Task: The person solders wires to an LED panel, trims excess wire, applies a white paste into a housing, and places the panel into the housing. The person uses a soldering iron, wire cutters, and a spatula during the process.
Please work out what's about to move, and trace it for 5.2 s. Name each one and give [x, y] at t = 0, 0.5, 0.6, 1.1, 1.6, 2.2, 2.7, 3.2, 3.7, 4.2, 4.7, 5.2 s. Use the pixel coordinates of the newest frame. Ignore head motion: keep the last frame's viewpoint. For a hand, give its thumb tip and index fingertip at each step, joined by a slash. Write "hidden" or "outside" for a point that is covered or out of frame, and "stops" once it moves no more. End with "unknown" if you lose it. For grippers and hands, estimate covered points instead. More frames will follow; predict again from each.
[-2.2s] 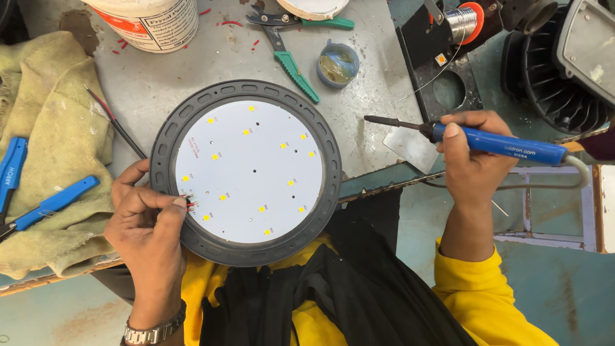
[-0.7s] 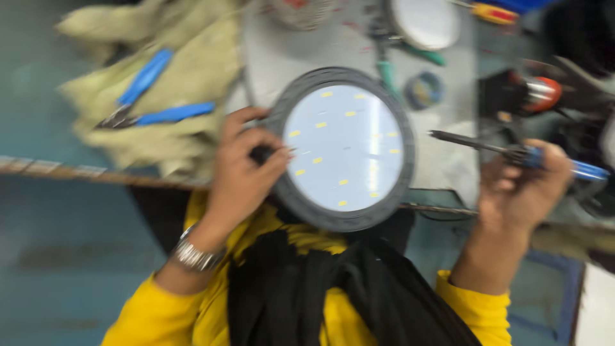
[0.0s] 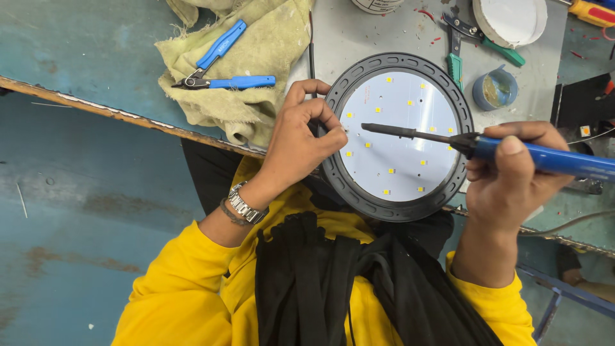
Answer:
blue soldering iron: [495, 150] [471, 150] [470, 151] [471, 154] [481, 158] [480, 164] [468, 164] [475, 162] outside [550, 214] [568, 210] [600, 210]
round LED panel in black housing with wires: [398, 136] [394, 139] [394, 139] [400, 139] [401, 139] [400, 141] [398, 142] [397, 142] [366, 144] [359, 143] stops
left hand: [339, 136]/[331, 134] [335, 138]/[325, 134] [333, 139]/[325, 135] [338, 140]/[331, 134] [339, 139]/[331, 135] [337, 137]/[330, 129] [335, 138]/[329, 131] [334, 138]/[326, 131] [311, 142]/[305, 129] [305, 139]/[305, 129] stops
right hand: [514, 143]/[504, 142] [473, 140]/[462, 143] [470, 141]/[458, 142] [471, 145]/[462, 143] [492, 149]/[481, 144] [482, 153]/[472, 152] [461, 153]/[455, 146] [481, 151]/[469, 152] outside [540, 198]/[547, 195] [562, 192]/[564, 190] [609, 199]/[597, 198]

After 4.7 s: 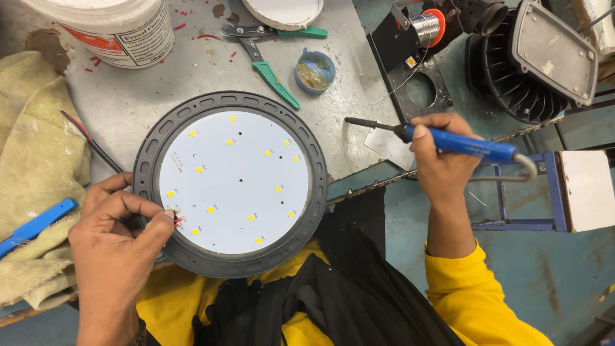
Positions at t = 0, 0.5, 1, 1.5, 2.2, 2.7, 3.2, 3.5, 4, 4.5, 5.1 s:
blue soldering iron: [432, 137] [455, 121] [447, 117] [443, 116] [449, 103] [414, 95] [398, 105] [397, 111] [401, 111] [353, 136] [193, 164]
round LED panel in black housing with wires: [231, 184] [230, 184] [230, 183] [233, 181] [250, 169] [247, 170] [247, 172] [247, 174] [246, 173] [247, 171] [235, 176]
left hand: [169, 217]/[163, 210] [166, 218]/[160, 211] [168, 217]/[160, 211] [170, 214]/[163, 208] [171, 213]/[173, 205] [206, 222]/[195, 207] [201, 214]/[188, 217] [190, 226]/[185, 215] [195, 215]/[187, 202] [193, 207]/[186, 199] [194, 206]/[185, 200]
right hand: [419, 125]/[421, 121] [455, 109]/[448, 111] [442, 104]/[436, 109] [442, 102]/[433, 105] [476, 122]/[471, 124] [469, 133]/[452, 133] [440, 135]/[403, 135] [432, 137]/[401, 140] [432, 133]/[407, 126] [373, 161]/[365, 130] [207, 200]/[186, 194]

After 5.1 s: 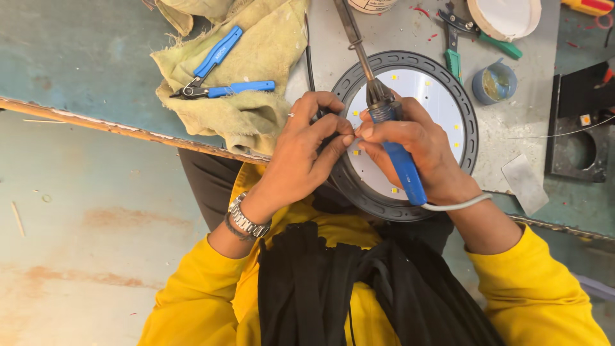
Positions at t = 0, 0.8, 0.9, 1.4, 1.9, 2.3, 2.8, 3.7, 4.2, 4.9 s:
blue soldering iron: [382, 106] [381, 99] [394, 91] [424, 112] [422, 112] [425, 113] [418, 113] [412, 119] [415, 122] [607, 113]
right hand: [362, 143]/[371, 126] [374, 127]/[378, 117] [380, 132]/[388, 112] [384, 166]/[416, 138] [380, 167]/[414, 134] [379, 168]/[419, 134] [374, 167]/[412, 134] [379, 171]/[408, 139] [380, 171]/[410, 145] [586, 100]/[610, 91]

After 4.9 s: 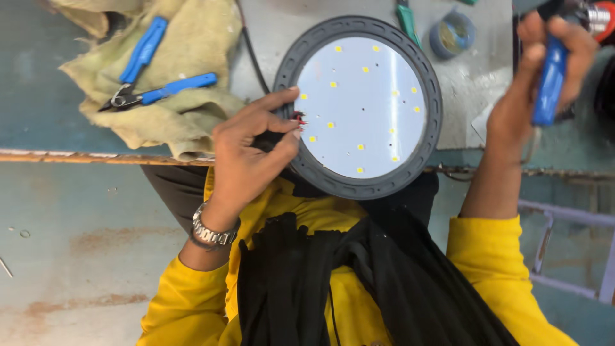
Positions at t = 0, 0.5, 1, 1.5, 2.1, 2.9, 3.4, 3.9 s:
blue soldering iron: [555, 53] [483, 46] [553, 8] [401, 75] [399, 77] [559, 27] [527, 31] [542, 66]
round LED panel in black housing with wires: [358, 108] [354, 108] [352, 104] [349, 96] [349, 94] [356, 100] [358, 103] [360, 108]
small blue flux cup: [452, 36] [447, 41] [448, 49] [328, 113] [324, 112] [472, 30] [451, 45] [445, 51]
left hand: [293, 133]/[289, 126] [291, 136]/[286, 129] [296, 131]/[291, 120] [299, 127]/[295, 116] [301, 126]/[296, 118] [299, 123]/[293, 117] [292, 121]/[291, 118] [292, 113]/[291, 110]
right hand: [534, 43]/[556, 30] [441, 64]/[491, 19] [429, 97]/[548, 23] [338, 146]/[380, 106] [337, 144]/[377, 108] [459, 69]/[553, 15] [446, 72]/[514, 28] [461, 82]/[549, 45]

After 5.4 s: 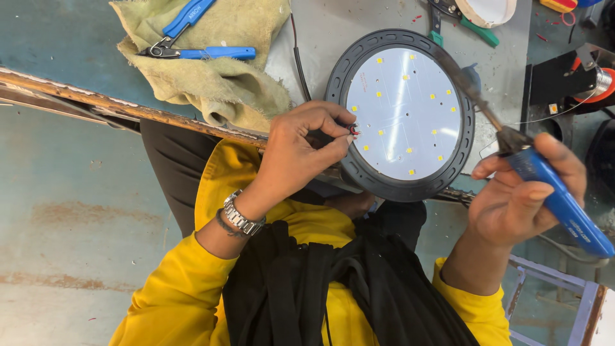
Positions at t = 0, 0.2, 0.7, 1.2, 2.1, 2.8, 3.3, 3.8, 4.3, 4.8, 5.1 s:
blue soldering iron: [524, 159] [506, 169] [486, 167] [482, 171] [480, 168] [477, 166] [533, 157] [523, 168] [566, 191] [545, 202] [537, 207]
round LED panel in black housing with wires: [401, 115] [401, 115] [401, 113] [402, 113] [402, 115] [403, 116] [397, 119] [385, 125] [377, 125] [351, 125] [309, 116]
left hand: [345, 142]/[343, 137] [345, 143]/[342, 138] [347, 142]/[341, 139] [347, 143]/[343, 139] [345, 143]/[343, 138] [343, 145]/[340, 141] [340, 143]/[334, 140] [327, 146]/[327, 143] [321, 145]/[315, 132] [300, 85]/[302, 74] [254, 70]/[260, 63]
right hand: [540, 194]/[551, 151] [541, 188]/[544, 160] [509, 163]/[493, 159] [500, 164]/[528, 155] [501, 161]/[525, 150] [489, 155]/[517, 137] [559, 149]/[534, 154] [548, 161]/[532, 166] [586, 196]/[573, 183] [564, 208]/[553, 202] [560, 220]/[552, 216]

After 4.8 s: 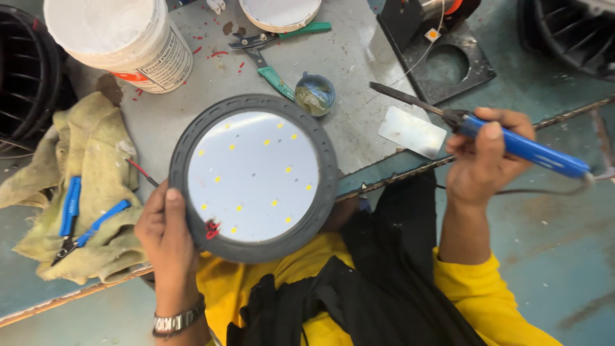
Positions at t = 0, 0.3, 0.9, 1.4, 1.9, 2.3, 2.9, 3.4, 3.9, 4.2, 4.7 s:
blue soldering iron: [478, 128] [486, 129] [471, 115] [480, 105] [488, 115] [412, 68] [393, 56] [391, 56] [394, 52] [388, 52] [399, 49]
round LED panel in black housing with wires: [253, 178] [216, 194] [226, 194] [232, 193] [219, 202] [222, 204] [231, 214] [237, 220] stops
left hand: [172, 191]/[177, 175] [130, 208]/[141, 192] [136, 208]/[146, 191] [137, 209]/[149, 193] [127, 211]/[139, 195] [130, 214]/[140, 198] [138, 223]/[150, 215] [143, 234]/[152, 223] [145, 236]/[155, 226] stops
right hand: [496, 125]/[489, 120] [513, 131]/[512, 126] [493, 114]/[492, 111] [503, 102]/[495, 102] [487, 103]/[490, 108] [413, 66]/[413, 55] [392, 44]/[392, 42] [393, 44]/[390, 43] [399, 38]/[394, 44] [390, 39]/[387, 44] [403, 31]/[399, 41]

